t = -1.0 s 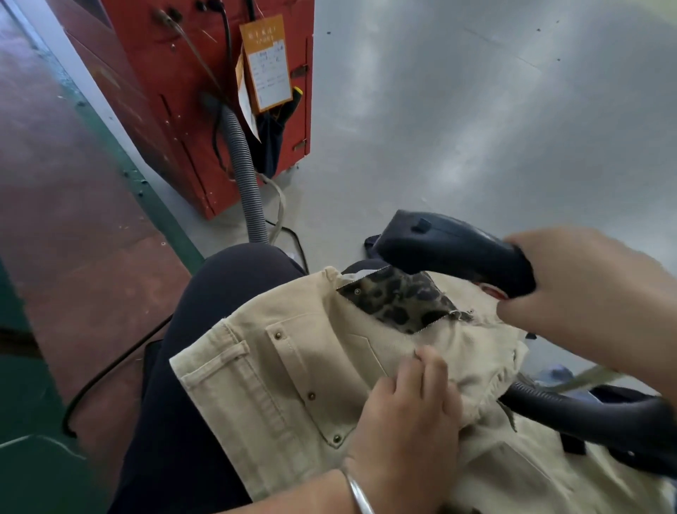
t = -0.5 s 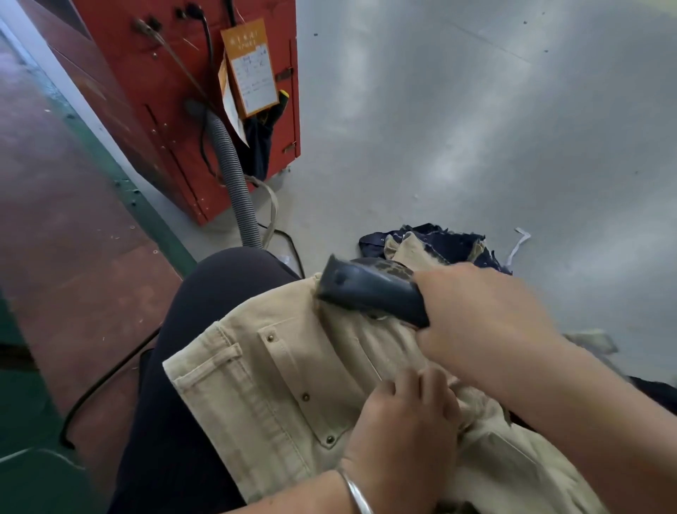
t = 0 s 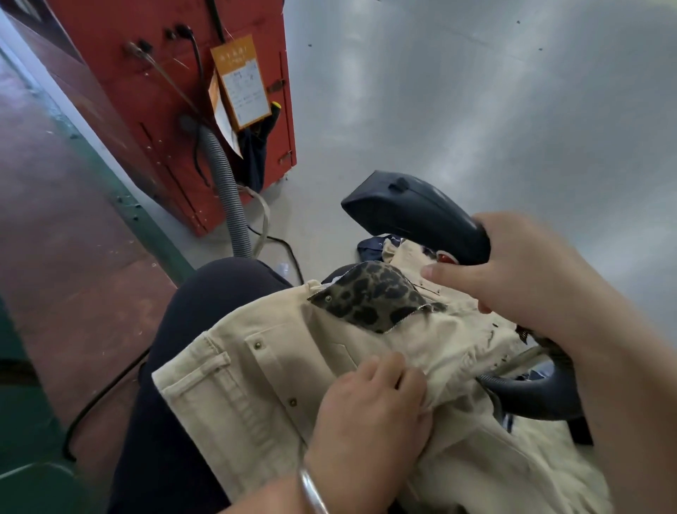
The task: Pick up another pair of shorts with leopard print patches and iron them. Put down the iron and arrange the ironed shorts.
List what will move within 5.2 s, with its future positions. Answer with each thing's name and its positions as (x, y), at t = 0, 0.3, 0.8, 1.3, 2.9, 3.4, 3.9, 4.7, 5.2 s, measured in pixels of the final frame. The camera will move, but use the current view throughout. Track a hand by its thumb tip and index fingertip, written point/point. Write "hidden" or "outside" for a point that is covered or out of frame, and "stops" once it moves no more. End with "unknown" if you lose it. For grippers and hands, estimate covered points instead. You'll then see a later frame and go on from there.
black handheld iron with hose: (418, 216) (433, 247) (445, 268) hidden outside outside hidden hidden hidden
beige shorts with leopard print patches: (344, 376) (347, 375) (367, 388) hidden hidden (365, 338) (486, 419) outside outside
left hand: (426, 411)/(408, 406) (438, 407)/(408, 402) (304, 371)/(267, 307) unknown
right hand: (421, 265)/(450, 261) (461, 314)/(475, 297) (484, 344)/(498, 325) unknown

